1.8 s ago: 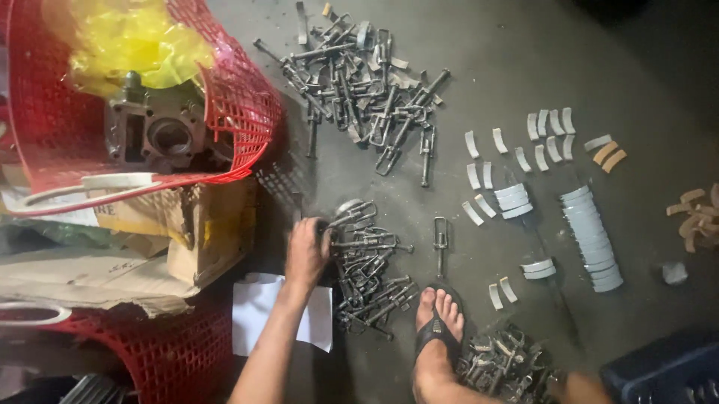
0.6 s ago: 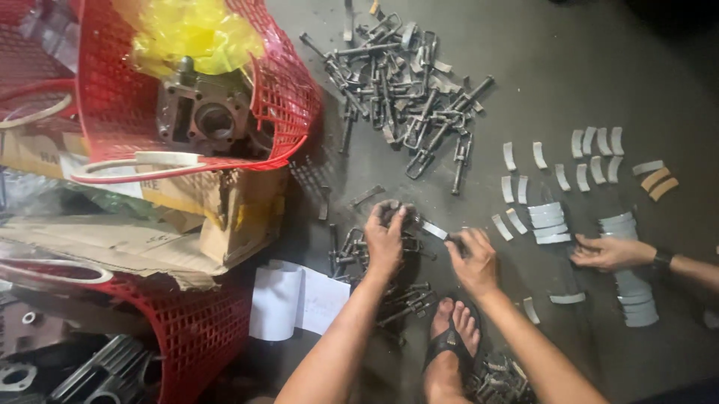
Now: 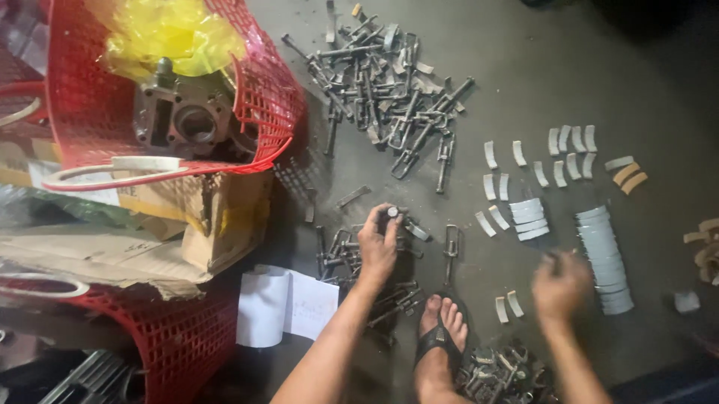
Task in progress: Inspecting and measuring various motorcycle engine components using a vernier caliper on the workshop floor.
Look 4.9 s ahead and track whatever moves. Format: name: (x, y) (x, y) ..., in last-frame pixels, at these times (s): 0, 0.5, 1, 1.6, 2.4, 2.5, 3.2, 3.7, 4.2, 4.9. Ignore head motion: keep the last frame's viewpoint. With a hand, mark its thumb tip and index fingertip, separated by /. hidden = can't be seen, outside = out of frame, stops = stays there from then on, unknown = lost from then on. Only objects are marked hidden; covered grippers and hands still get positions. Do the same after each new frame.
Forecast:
steel U-loop bolt clamp: (389, 218) (391, 218) (392, 218) (392, 218) (397, 221) (395, 221) (404, 215) (410, 212) (419, 219) (411, 225)
curved friction lining, grey and tan: (515, 304) (515, 304) (518, 298) (420, 241) hidden hidden hidden hidden hidden hidden
thin curved steel strip: (353, 198) (353, 198) (353, 198) (353, 198) (353, 198) (351, 193) (429, 231) (431, 235) hidden hidden
left hand: (397, 216)/(393, 209) (398, 218)/(393, 208) (398, 217)/(393, 209) (398, 217)/(394, 207) (401, 222)/(394, 210) (401, 221)/(395, 209) (405, 215)/(402, 203) (415, 214)/(411, 198) (422, 223)/(419, 211) (420, 236)/(384, 191)
right hand: (545, 257)/(551, 255) (557, 301)/(559, 290) (521, 313)/(536, 303) (433, 246)/(429, 249) (379, 180)/(370, 162) (366, 189)/(355, 176) (441, 246)/(451, 239) (434, 248)/(440, 231) (427, 241)/(430, 225) (423, 229)/(430, 221)

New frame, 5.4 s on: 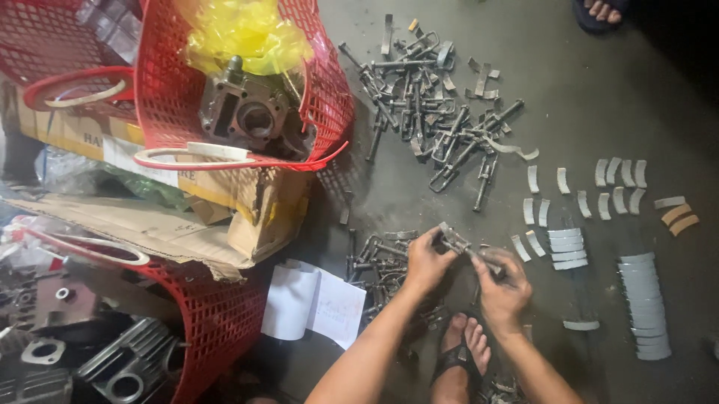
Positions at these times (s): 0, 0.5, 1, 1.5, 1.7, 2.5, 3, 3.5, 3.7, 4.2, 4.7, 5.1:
steel U-loop bolt clamp: (463, 247) (419, 311) outside outside outside outside outside outside outside outside outside outside
curved grey metal shoe: (452, 237) (408, 295) outside outside outside outside outside outside outside outside outside outside
left hand: (459, 251)/(448, 231) (416, 323)/(406, 279) outside outside outside outside outside outside outside outside outside outside
right hand: (478, 260)/(485, 256) (429, 305)/(432, 291) outside outside outside outside outside/(382, 400) outside outside outside outside outside

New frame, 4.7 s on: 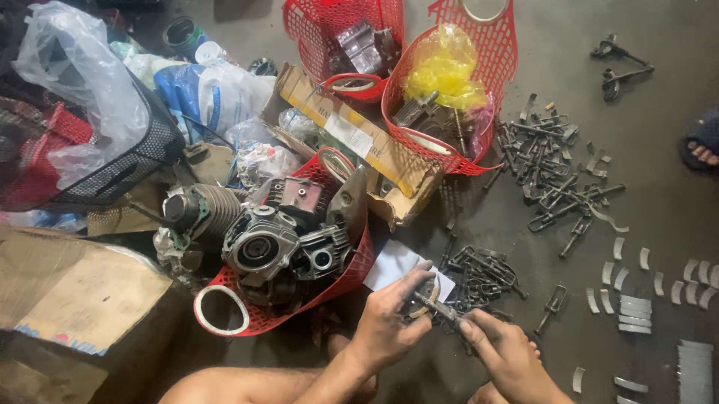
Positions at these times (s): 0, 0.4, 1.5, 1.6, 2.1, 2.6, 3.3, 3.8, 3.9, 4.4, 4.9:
curved grey metal shoe: (424, 299) (421, 298) (434, 309) (434, 309) (439, 310) (433, 301) (424, 295) stops
left hand: (425, 314)/(427, 270) (428, 313)/(430, 275) (437, 332)/(451, 289) (438, 332)/(450, 289) (437, 332)/(451, 288) (435, 323)/(441, 276) (428, 315)/(427, 267) (436, 315)/(433, 266) (440, 317)/(431, 264) (434, 319)/(430, 272) (431, 321)/(433, 283)
right hand: (465, 327)/(464, 330) (454, 332)/(460, 322) (454, 311)/(450, 311) (455, 312)/(451, 310) (455, 310)/(450, 309) (455, 331)/(460, 311) (471, 321)/(463, 327) (470, 318)/(462, 334) (471, 321)/(460, 333) (469, 320)/(465, 318) (462, 318)/(465, 328)

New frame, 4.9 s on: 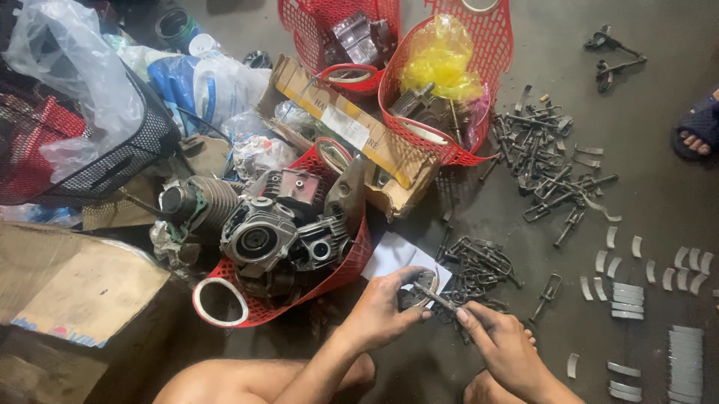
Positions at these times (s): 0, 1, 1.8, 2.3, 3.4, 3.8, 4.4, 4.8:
left hand: (429, 315)/(430, 277) (428, 319)/(434, 284) (426, 285)/(422, 275) (423, 284)/(419, 275) (419, 306)/(421, 285) (420, 304)/(419, 284) (433, 321)/(421, 243) (436, 320)/(420, 243)
right hand: (459, 312)/(462, 322) (463, 315)/(463, 333) (452, 316)/(447, 332) (451, 314)/(444, 330) (467, 308)/(450, 315) (467, 306)/(450, 313) (462, 329)/(467, 312) (462, 329)/(466, 313)

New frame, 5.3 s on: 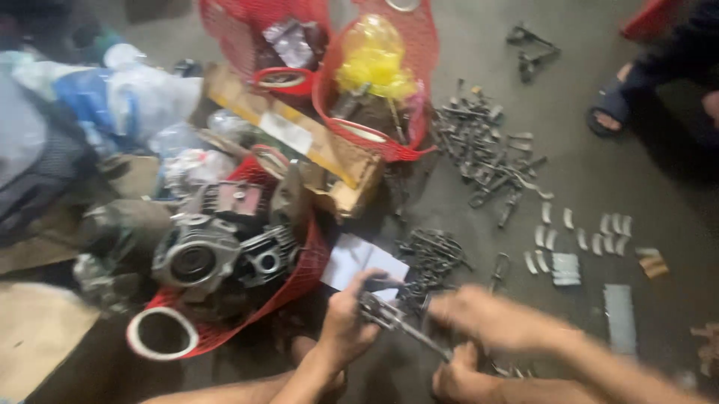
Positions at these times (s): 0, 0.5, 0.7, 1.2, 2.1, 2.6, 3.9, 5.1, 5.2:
steel U-loop bolt clamp: (402, 327) (399, 296) (402, 294) (402, 289) (402, 319) (393, 309) (398, 313) (558, 346) (542, 378)
curved grey metal shoe: (376, 310) (369, 286) (372, 285) (369, 285) (378, 312) (370, 301) (372, 310) (546, 327) (535, 363)
steel U-loop bolt clamp: (498, 272) (509, 282) (496, 274) (468, 290) (445, 313) (431, 313) (437, 307) hidden hidden
left hand: (395, 312)/(390, 275) (379, 295)/(376, 269) (383, 294)/(372, 257) (383, 295)/(377, 266) (387, 330)/(395, 317) (385, 318)/(387, 301) (373, 314)/(377, 293) (427, 254)/(417, 234) (418, 262)/(410, 252)
right hand: (441, 312)/(432, 318) (498, 268)/(534, 263) (501, 259)/(511, 251) (468, 264)/(454, 271) (419, 323)/(432, 310) (427, 296)/(435, 302) (440, 287)/(428, 310) (559, 365)/(563, 384) (550, 394)/outside

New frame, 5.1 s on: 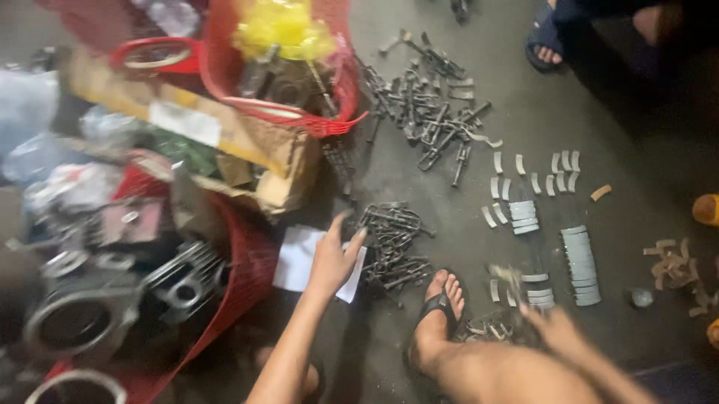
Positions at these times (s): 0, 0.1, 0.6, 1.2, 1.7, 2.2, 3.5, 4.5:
steel U-loop bolt clamp: (519, 292) (512, 322) hidden hidden hidden hidden hidden hidden
curved grey metal shoe: (506, 276) (504, 310) hidden hidden hidden hidden hidden hidden
steel U-loop bolt clamp: hidden hidden hidden hidden (458, 238) (462, 235) (473, 238) (473, 238)
steel U-loop bolt clamp: hidden hidden hidden hidden (394, 198) (416, 186) (406, 206) (406, 210)
left hand: (365, 234)/(353, 214) (364, 243)/(355, 234) (352, 221)/(349, 215) (353, 192)/(346, 188) (400, 198)/(396, 194) (412, 197)/(406, 194) (411, 205)/(411, 197) (414, 209)/(411, 201)
right hand: (522, 310)/(529, 327) (521, 337)/(529, 352) (498, 340)/(515, 364) (447, 288)/(458, 286) (451, 247)/(464, 236) (463, 259)/(472, 247) (566, 328)/(575, 321) (565, 297)/(566, 282)

